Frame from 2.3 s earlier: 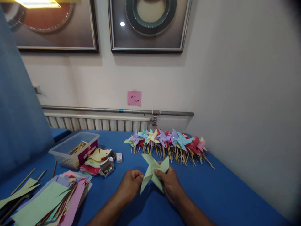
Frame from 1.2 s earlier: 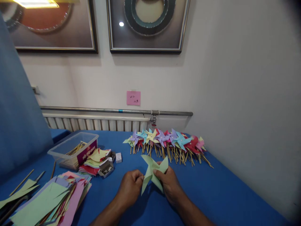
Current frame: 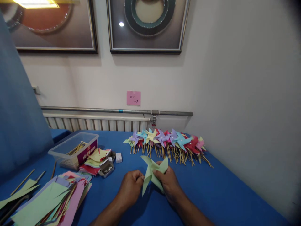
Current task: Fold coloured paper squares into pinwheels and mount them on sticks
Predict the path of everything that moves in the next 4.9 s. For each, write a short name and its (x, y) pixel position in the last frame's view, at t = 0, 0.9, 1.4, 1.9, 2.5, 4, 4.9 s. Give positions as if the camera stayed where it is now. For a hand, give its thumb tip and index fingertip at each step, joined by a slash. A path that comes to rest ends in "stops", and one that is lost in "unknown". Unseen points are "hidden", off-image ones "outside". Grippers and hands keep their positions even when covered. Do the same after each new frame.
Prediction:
light green paper pinwheel: (154, 172) (153, 172) (142, 152) (137, 149) (141, 148) (138, 150) (139, 150)
thin wooden stick: hidden hidden (137, 174) (141, 173) (144, 171) (142, 170) (143, 176)
left hand: (145, 176)/(142, 183) (146, 182)/(146, 186) (140, 170)/(138, 176) (143, 168)/(141, 172) (140, 165)/(137, 169) (127, 158)/(127, 162) (126, 155)/(125, 158)
right hand: (152, 169)/(155, 165) (154, 170)/(156, 164) (168, 154)/(169, 153) (141, 180)/(143, 184) (143, 176)/(145, 180) stops

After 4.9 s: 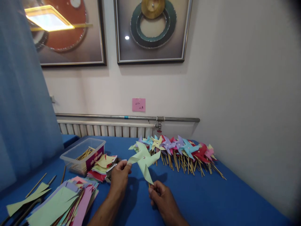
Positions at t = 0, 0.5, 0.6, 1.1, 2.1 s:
light green paper pinwheel: (144, 158) (146, 157) (146, 157) (160, 150) (223, 149)
thin wooden stick: (149, 185) hidden hidden hidden (230, 170)
left hand: (132, 162)/(131, 165) (149, 177)/(146, 184) (148, 177)/(145, 184) (145, 183)/(145, 188) (146, 188)/(147, 193)
right hand: (148, 187)/(151, 191) (148, 184)/(152, 191) (148, 185)/(151, 190) (163, 173)/(164, 180) (228, 169)/(226, 170)

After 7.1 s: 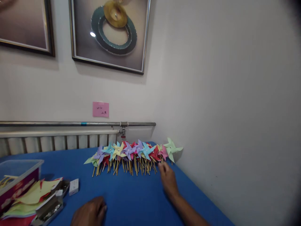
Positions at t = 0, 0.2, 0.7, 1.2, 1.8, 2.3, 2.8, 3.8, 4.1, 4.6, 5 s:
light green slit paper square: hidden hidden hidden hidden hidden hidden outside (96, 202) (95, 204) (100, 200) (101, 199)
left hand: (101, 205)/(102, 212) (98, 201)/(97, 210) (69, 187)/(68, 193) (43, 189)/(47, 189) outside outside outside (96, 188)/(94, 195) (97, 190)/(93, 196) (100, 193)/(96, 199) (97, 188)/(95, 195)
right hand: (158, 164)/(160, 171) (114, 187)/(118, 203) outside outside outside outside (80, 222)/outside (107, 190)/(101, 191) (106, 191)/(101, 192) (107, 191)/(104, 188) (109, 188)/(105, 187)

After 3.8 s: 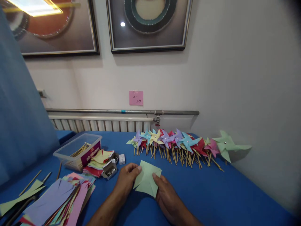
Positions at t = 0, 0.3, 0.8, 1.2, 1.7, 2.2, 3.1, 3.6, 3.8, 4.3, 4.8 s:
light green slit paper square: (147, 178) (146, 179) (149, 177) (151, 177) (155, 174) (155, 176) (154, 179) (151, 179) (151, 180) (151, 180) (154, 180)
left hand: (141, 166)/(139, 171) (141, 167)/(138, 172) (145, 171)/(141, 175) (141, 166)/(140, 171) (143, 176)/(145, 166) (146, 180)/(147, 178) (148, 178)/(145, 182) (146, 177)/(143, 182) (146, 177)/(144, 182) (138, 165)/(137, 167) (145, 175)/(148, 176)
right hand: (152, 170)/(145, 169) (150, 171)/(145, 170) (151, 172)/(148, 168) (153, 169)/(148, 168) (155, 166)/(151, 167) (154, 168)/(151, 168) (153, 170)/(149, 170) (150, 175)/(147, 171) (148, 177)/(147, 171) (149, 176)/(148, 169) (149, 176)/(149, 170)

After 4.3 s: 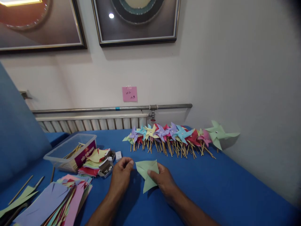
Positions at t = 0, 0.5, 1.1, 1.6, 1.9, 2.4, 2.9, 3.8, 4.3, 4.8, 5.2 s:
light green slit paper square: (148, 174) (150, 174) (150, 172) (150, 174) (155, 169) (153, 168) (149, 170) (148, 169) (147, 172) (143, 169) (140, 168)
left hand: (134, 160)/(134, 163) (142, 169)/(145, 170) (142, 171)/(147, 171) (142, 169)/(147, 170) (153, 179)/(157, 176) (145, 173)/(149, 174) (142, 172)/(144, 174) (144, 169)/(138, 161) (147, 171)/(144, 170) (143, 168)/(141, 166) (140, 167)/(138, 163)
right hand: (146, 170)/(145, 163) (146, 170)/(146, 164) (146, 168)/(146, 164) (146, 168)/(147, 165) (151, 165)/(151, 162) (149, 165)/(151, 161) unknown

